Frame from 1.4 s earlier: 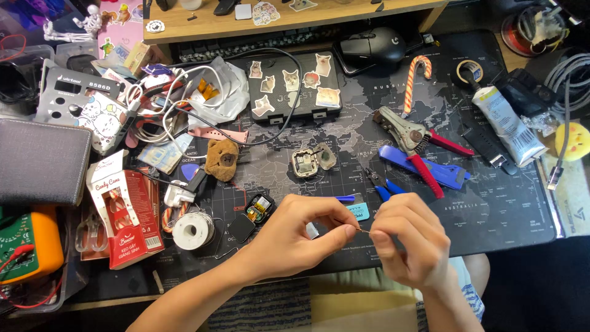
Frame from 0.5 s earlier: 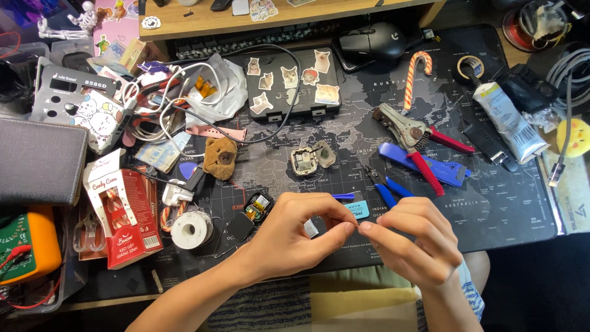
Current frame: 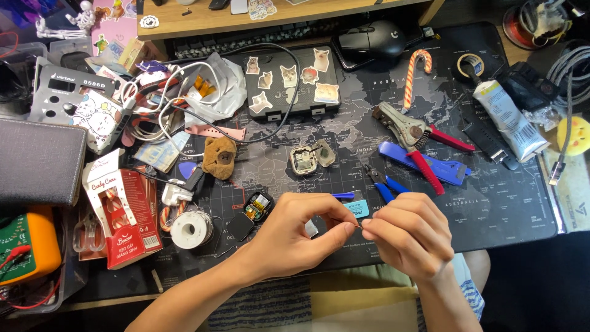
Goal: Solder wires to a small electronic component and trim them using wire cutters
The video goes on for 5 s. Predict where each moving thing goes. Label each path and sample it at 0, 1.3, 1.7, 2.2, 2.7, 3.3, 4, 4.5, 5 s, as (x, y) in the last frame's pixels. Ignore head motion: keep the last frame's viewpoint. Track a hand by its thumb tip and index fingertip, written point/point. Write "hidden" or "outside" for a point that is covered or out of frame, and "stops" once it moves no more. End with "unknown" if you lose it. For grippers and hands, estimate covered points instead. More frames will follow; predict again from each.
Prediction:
left hand: (352, 225)/(354, 228) (358, 232)/(355, 233) (357, 231)/(353, 234) (354, 221)/(354, 243) (356, 232)/(353, 236) (354, 232)/(352, 229) (357, 233)/(355, 229) stops
right hand: (367, 229)/(366, 222) (371, 237)/(372, 236) (367, 229)/(368, 227) (368, 230)/(368, 227) (367, 235)/(365, 229) (363, 242)/(372, 224) (364, 234)/(366, 231) (379, 239)/(375, 231) (367, 240)/(372, 229)

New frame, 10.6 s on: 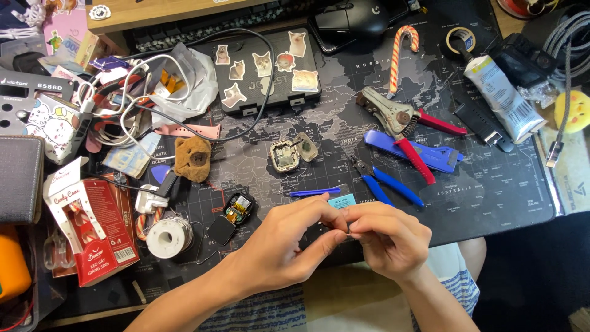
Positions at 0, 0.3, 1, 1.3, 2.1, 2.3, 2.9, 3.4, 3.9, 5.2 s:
left hand: (342, 236)/(341, 232) (342, 234)/(341, 229) (342, 229)/(341, 223) (343, 229)/(342, 224) (341, 226)/(339, 222) (344, 231)/(344, 223) (340, 227)/(347, 220) (342, 232)/(342, 227) stops
right hand: (358, 227)/(354, 227) (355, 230)/(351, 226) (354, 233)/(349, 225) (352, 231)/(348, 225) (352, 227)/(350, 222) (354, 228)/(351, 223) (354, 229)/(352, 223) (357, 239)/(363, 218) (375, 239)/(360, 227) (354, 235)/(359, 228)

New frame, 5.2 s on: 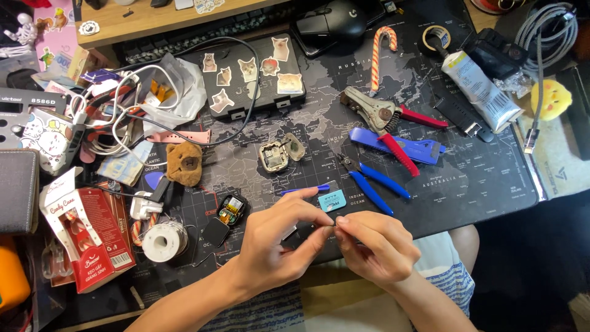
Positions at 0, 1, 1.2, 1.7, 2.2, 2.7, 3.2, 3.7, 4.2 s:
right hand: (341, 229)/(345, 222) (342, 230)/(347, 220) (343, 230)/(344, 223) (342, 230)/(340, 235) (347, 230)/(344, 226) (343, 229)/(348, 237) (346, 228)/(346, 224) stops

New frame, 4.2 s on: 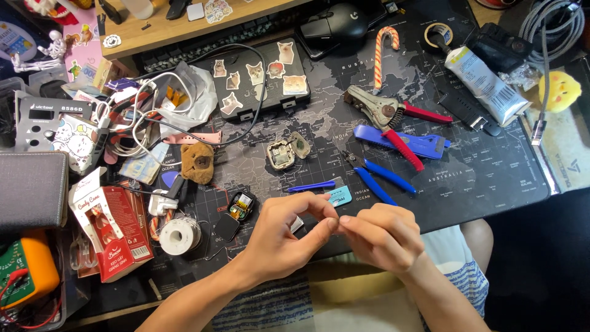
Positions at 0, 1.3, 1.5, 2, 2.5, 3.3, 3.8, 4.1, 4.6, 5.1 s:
right hand: (341, 224)/(348, 218) (371, 226)/(353, 226) (352, 222)/(356, 214) (348, 231)/(350, 218) (348, 230)/(354, 223) (346, 218)/(349, 215) (343, 220)/(346, 217) (346, 219)/(347, 218) (346, 222)/(348, 217) (349, 230)/(351, 211)

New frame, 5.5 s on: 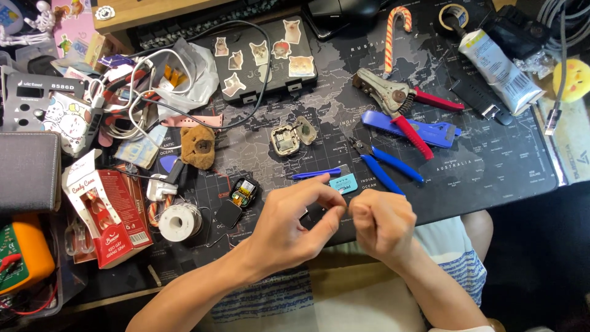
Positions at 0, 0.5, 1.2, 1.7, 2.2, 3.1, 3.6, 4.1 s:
right hand: (362, 208)/(363, 220) (366, 205)/(363, 215) (366, 202)/(359, 192) (377, 200)/(368, 210) (371, 202)/(362, 206) (363, 205)/(362, 189) (365, 201)/(359, 205) (355, 207)/(356, 199)

